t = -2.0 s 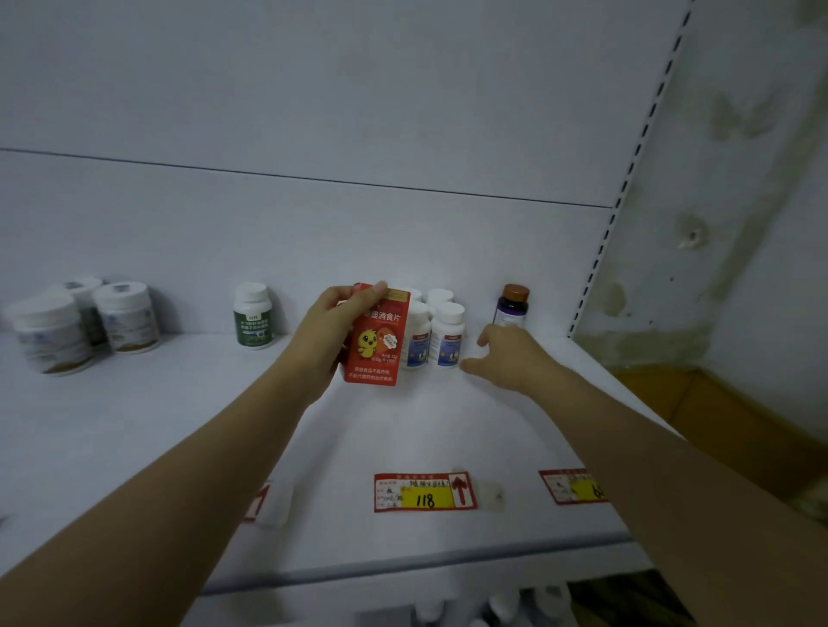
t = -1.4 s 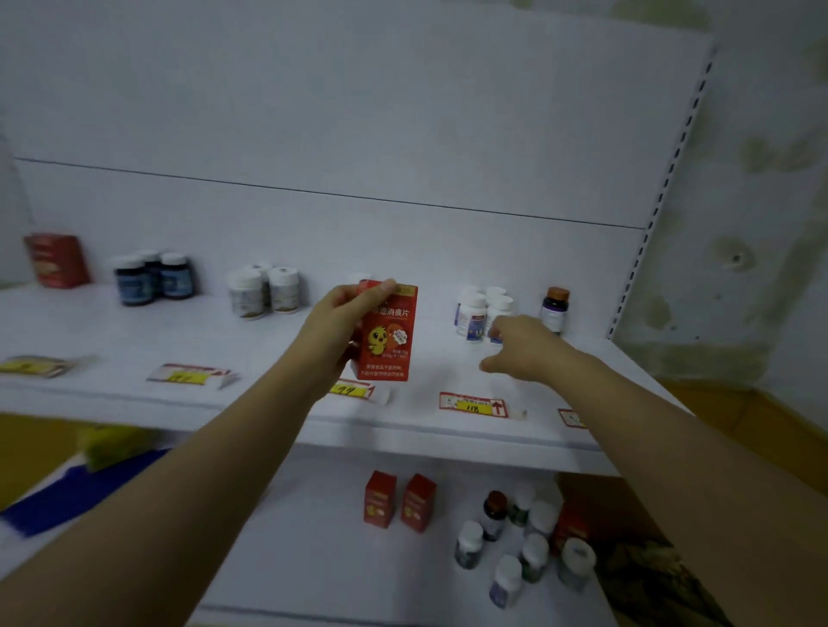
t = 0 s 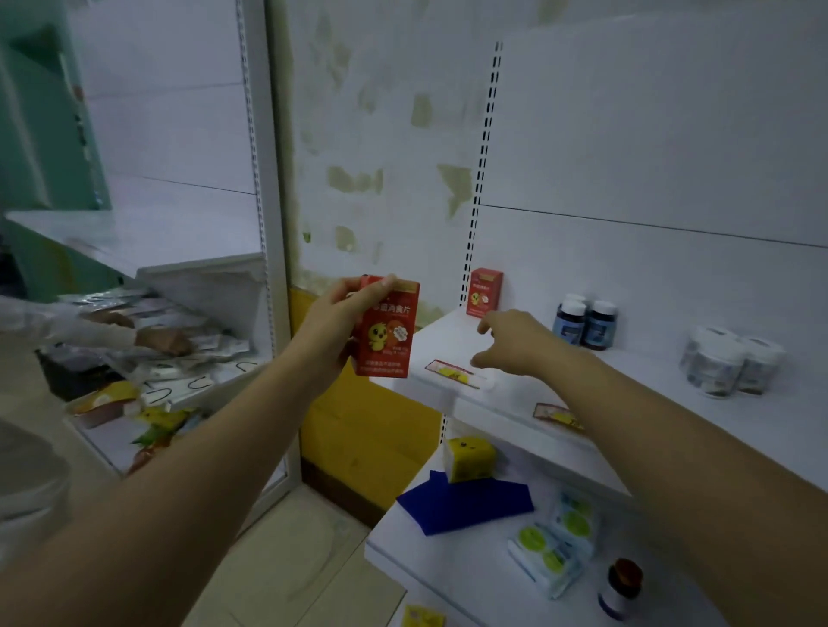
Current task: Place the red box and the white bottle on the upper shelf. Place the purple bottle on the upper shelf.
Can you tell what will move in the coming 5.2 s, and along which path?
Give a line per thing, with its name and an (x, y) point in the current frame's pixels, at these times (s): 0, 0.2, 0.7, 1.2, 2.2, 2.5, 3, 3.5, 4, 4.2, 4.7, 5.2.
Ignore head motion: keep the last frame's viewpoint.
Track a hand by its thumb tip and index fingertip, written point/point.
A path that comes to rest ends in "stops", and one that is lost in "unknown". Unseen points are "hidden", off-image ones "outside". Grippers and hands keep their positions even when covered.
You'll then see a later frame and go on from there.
red box with yellow cartoon: (386, 328) (400, 298) (465, 282) (506, 305) (507, 299) stops
left hand: (389, 280)/(384, 283) (404, 256)/(402, 261) (472, 255)/(475, 257) (476, 301)/(474, 292) (450, 309)/(448, 297) (449, 306)/(444, 296) (453, 317)/(454, 293) (565, 462)/(576, 416) outside outside outside (643, 605)/(633, 558)
right hand: (471, 358)/(479, 325) (469, 331)/(480, 310) (473, 296)/(491, 278) (499, 312)/(516, 293) (499, 304)/(514, 301) (503, 309)/(516, 304) (524, 339)/(550, 322) (705, 621)/(790, 595) unknown

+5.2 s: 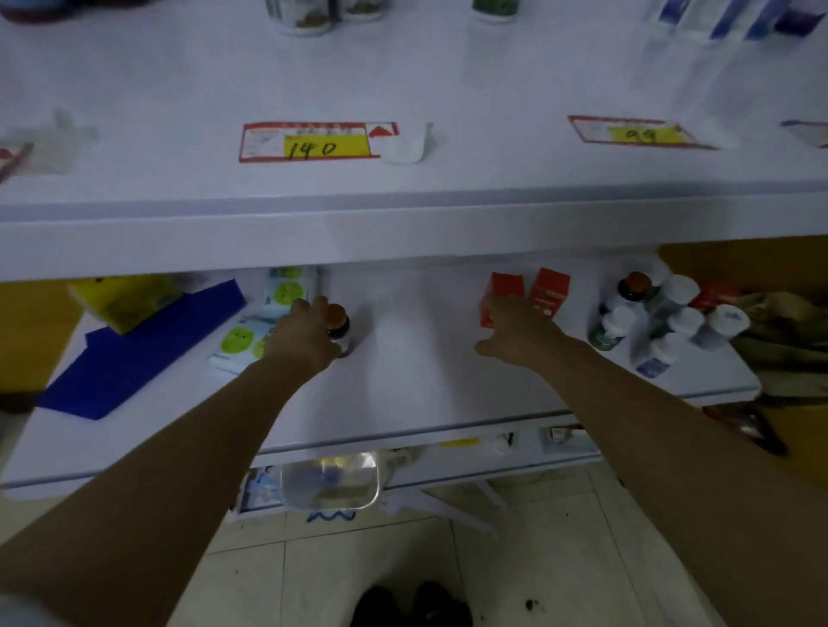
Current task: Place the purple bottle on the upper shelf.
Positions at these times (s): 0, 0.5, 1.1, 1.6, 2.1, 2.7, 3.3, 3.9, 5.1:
red box with yellow cartoon: (501, 296) (495, 303) (492, 339) (433, 453) hidden hidden hidden hidden outside
purple bottle with orange cap: (336, 330) (355, 327) (400, 360) (315, 476) hidden hidden hidden hidden outside
left hand: (335, 350)/(321, 307) (359, 325)/(351, 311) (414, 359)/(387, 338) (330, 451)/(304, 417) unknown
right hand: (474, 348)/(483, 313) (504, 307)/(502, 262) (488, 347)/(504, 307) (412, 460)/(451, 376) unknown

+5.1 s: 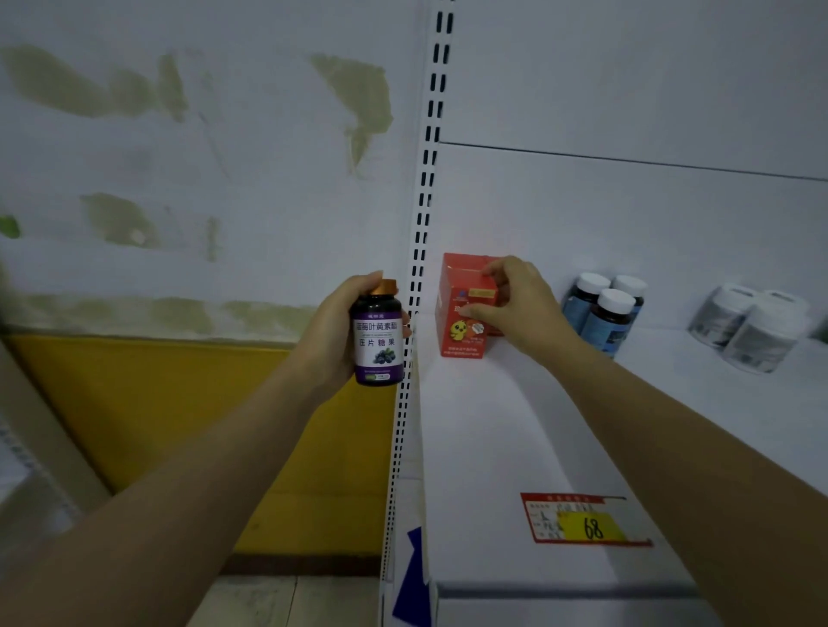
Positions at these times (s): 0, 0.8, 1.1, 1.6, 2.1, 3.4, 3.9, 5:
purple bottle with orange cap: (378, 334) (558, 379) (809, 447) outside outside outside outside outside
left hand: (384, 277)/(403, 294) (630, 344)/(616, 341) outside outside outside outside outside outside
right hand: (459, 308)/(479, 271) (718, 431)/(738, 400) outside outside outside outside outside outside

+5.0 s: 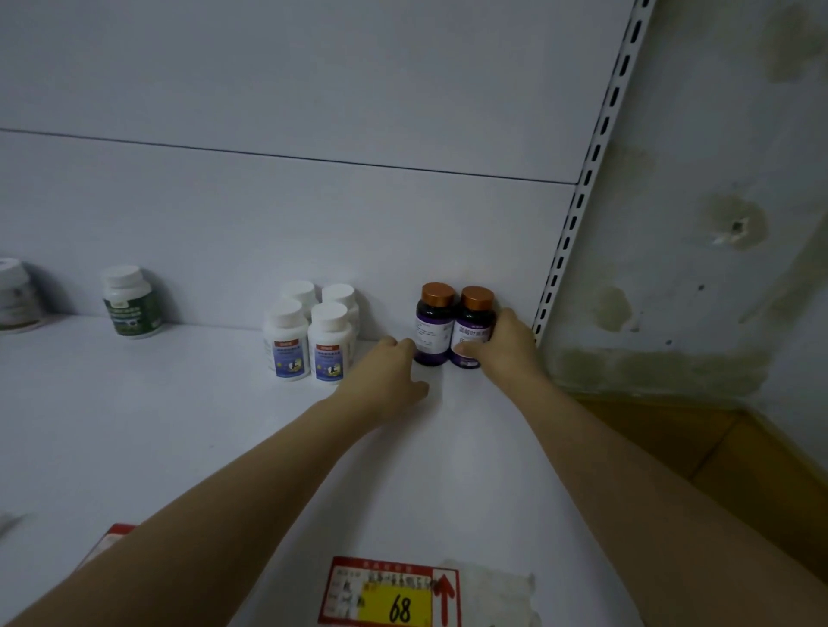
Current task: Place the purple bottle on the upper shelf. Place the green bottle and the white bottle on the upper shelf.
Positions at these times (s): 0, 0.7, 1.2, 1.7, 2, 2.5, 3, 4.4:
left hand: (427, 378)/(416, 343) (402, 408)/(383, 370) (247, 533)/(249, 453) outside outside outside outside/(332, 612) unknown
right hand: (459, 346)/(484, 319) (509, 416)/(527, 373) (497, 563)/(528, 461) outside outside outside outside unknown

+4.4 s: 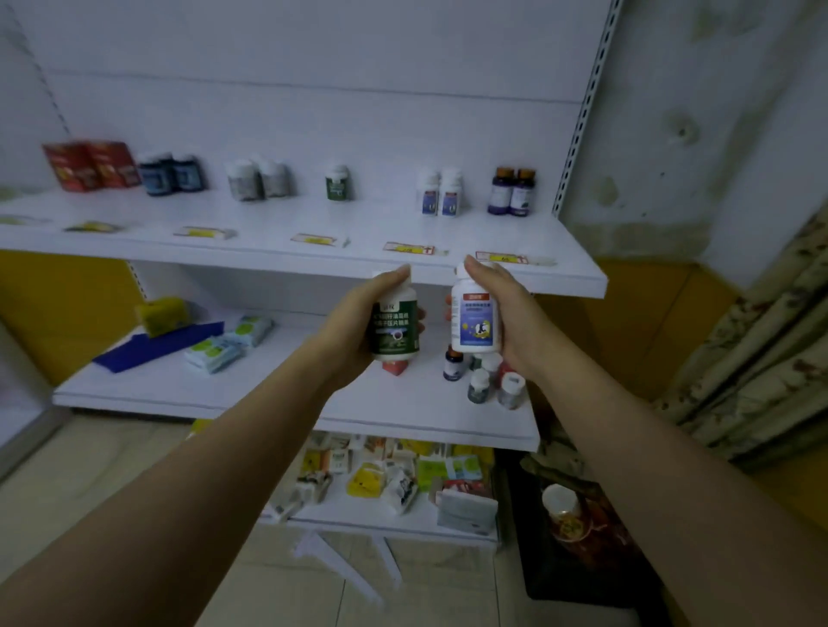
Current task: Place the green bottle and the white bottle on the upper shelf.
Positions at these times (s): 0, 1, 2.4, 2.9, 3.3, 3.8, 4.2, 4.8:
green-label bottle with white cap: (393, 318) (279, 202) (370, 172) (361, 176) (335, 177) (311, 171) (346, 195) (355, 185)
white bottle with blue label: (475, 310) (401, 202) (427, 202) stops
left hand: (411, 272)/(419, 296) (299, 134)/(320, 173) (385, 146)/(385, 158) (376, 153)/(376, 164) (349, 150)/(350, 162) (320, 155)/(324, 154) (317, 192)/(309, 180) (313, 195)/(307, 184)
right hand: (462, 260)/(458, 275) (380, 137)/(377, 159) (422, 212)/(431, 190) (423, 215)/(437, 199) (407, 217)/(423, 211) (313, 179)/(324, 172) (332, 197)/(348, 190) (346, 189)/(367, 179)

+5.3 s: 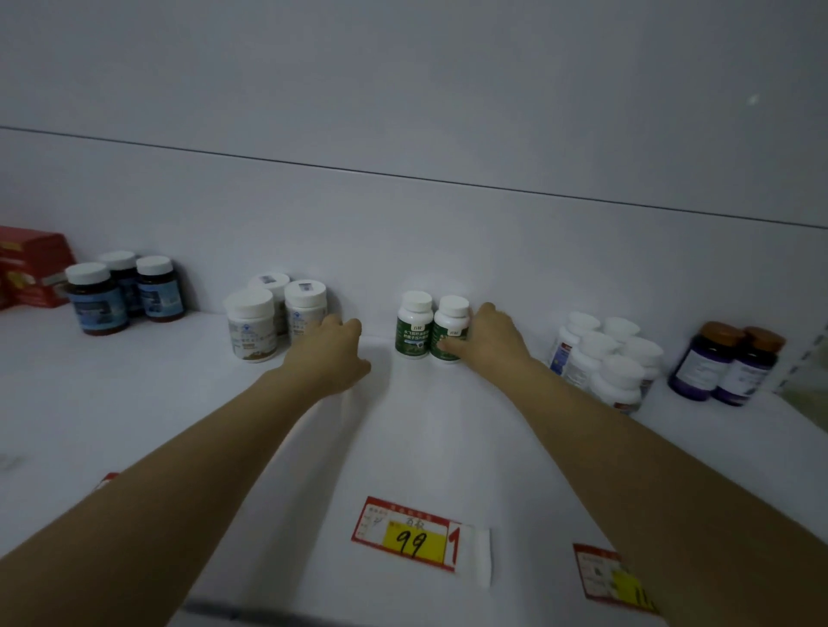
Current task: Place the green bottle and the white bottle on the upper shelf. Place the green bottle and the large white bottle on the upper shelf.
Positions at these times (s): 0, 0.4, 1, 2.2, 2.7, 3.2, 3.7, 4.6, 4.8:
left hand: (367, 360)/(353, 335) (361, 402)/(342, 366) outside/(494, 618) outside outside outside outside unknown
right hand: (437, 346)/(474, 323) (471, 408)/(499, 368) outside outside outside outside unknown

